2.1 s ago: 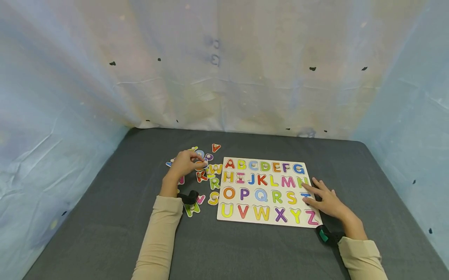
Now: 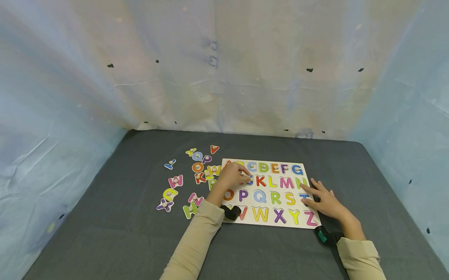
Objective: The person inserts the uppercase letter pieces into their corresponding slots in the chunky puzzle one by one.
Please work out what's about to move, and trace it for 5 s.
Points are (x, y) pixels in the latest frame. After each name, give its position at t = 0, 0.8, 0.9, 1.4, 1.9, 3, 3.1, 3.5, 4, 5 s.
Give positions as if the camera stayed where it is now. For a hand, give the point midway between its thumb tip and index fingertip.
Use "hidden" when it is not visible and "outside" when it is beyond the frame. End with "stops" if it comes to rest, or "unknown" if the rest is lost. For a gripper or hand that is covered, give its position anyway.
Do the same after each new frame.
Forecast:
red letter K piece: (200, 178) (200, 178) (200, 178) (200, 178) (201, 177) (220, 173) (226, 175) (241, 178) (260, 180) (260, 180)
left hand: (248, 178) (208, 172) (204, 173) (197, 178) (194, 179) (214, 174) (219, 175) (236, 177) (254, 180) (256, 180)

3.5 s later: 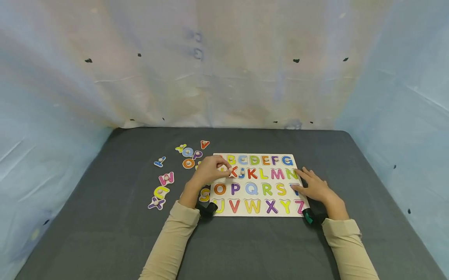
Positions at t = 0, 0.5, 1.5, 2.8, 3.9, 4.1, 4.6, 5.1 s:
red letter K piece: (233, 172) (252, 174) stops
yellow letter L piece: (200, 171) (200, 171) (200, 171) (200, 171) (199, 171) (199, 170) (204, 164) (232, 166)
left hand: (227, 172) (246, 173) (247, 174) (197, 166) (194, 170) (194, 169) (199, 164) (228, 165)

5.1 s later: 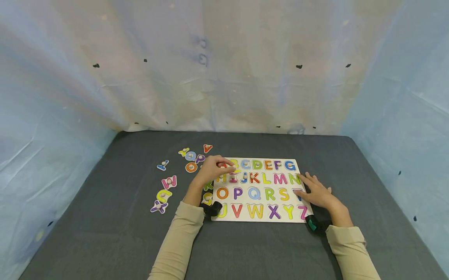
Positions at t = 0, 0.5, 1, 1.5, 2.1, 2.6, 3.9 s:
yellow letter L piece: (235, 170) (256, 174) (267, 178) stops
left hand: (231, 168) (253, 174) (264, 177) (262, 179) (260, 179) (262, 180) (233, 174)

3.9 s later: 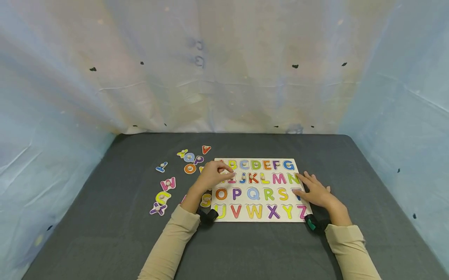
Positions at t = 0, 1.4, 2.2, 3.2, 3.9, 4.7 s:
pink letter M piece: (168, 184) (168, 183) (171, 182) (176, 181) (180, 178) (207, 170)
left hand: (231, 175) (169, 180) (166, 183) (173, 181) (176, 177) (203, 171)

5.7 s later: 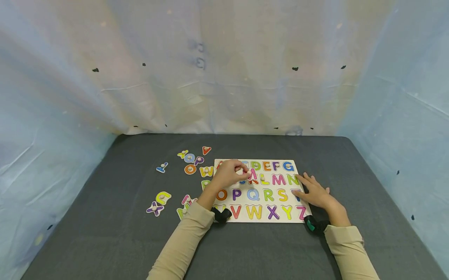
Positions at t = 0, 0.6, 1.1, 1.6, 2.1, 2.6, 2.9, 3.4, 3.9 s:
pink letter M piece: (250, 174) (273, 178) (279, 179) stops
left hand: (247, 175) (271, 179) (276, 179) (276, 179) (275, 180) (274, 178) (267, 179) (249, 182) (228, 187)

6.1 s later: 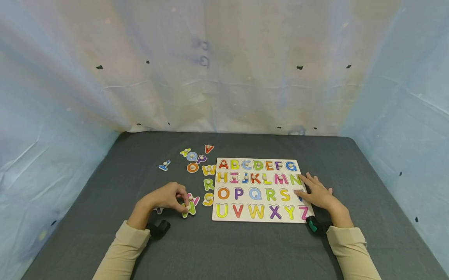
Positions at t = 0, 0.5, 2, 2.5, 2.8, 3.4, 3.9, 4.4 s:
green letter N piece: (189, 208) (192, 200) (246, 182) (263, 183) (271, 183) (282, 180) (289, 180) (296, 180)
left hand: (183, 211) (187, 202) (241, 186) (259, 185) (268, 185) (279, 182) (286, 182) (292, 180)

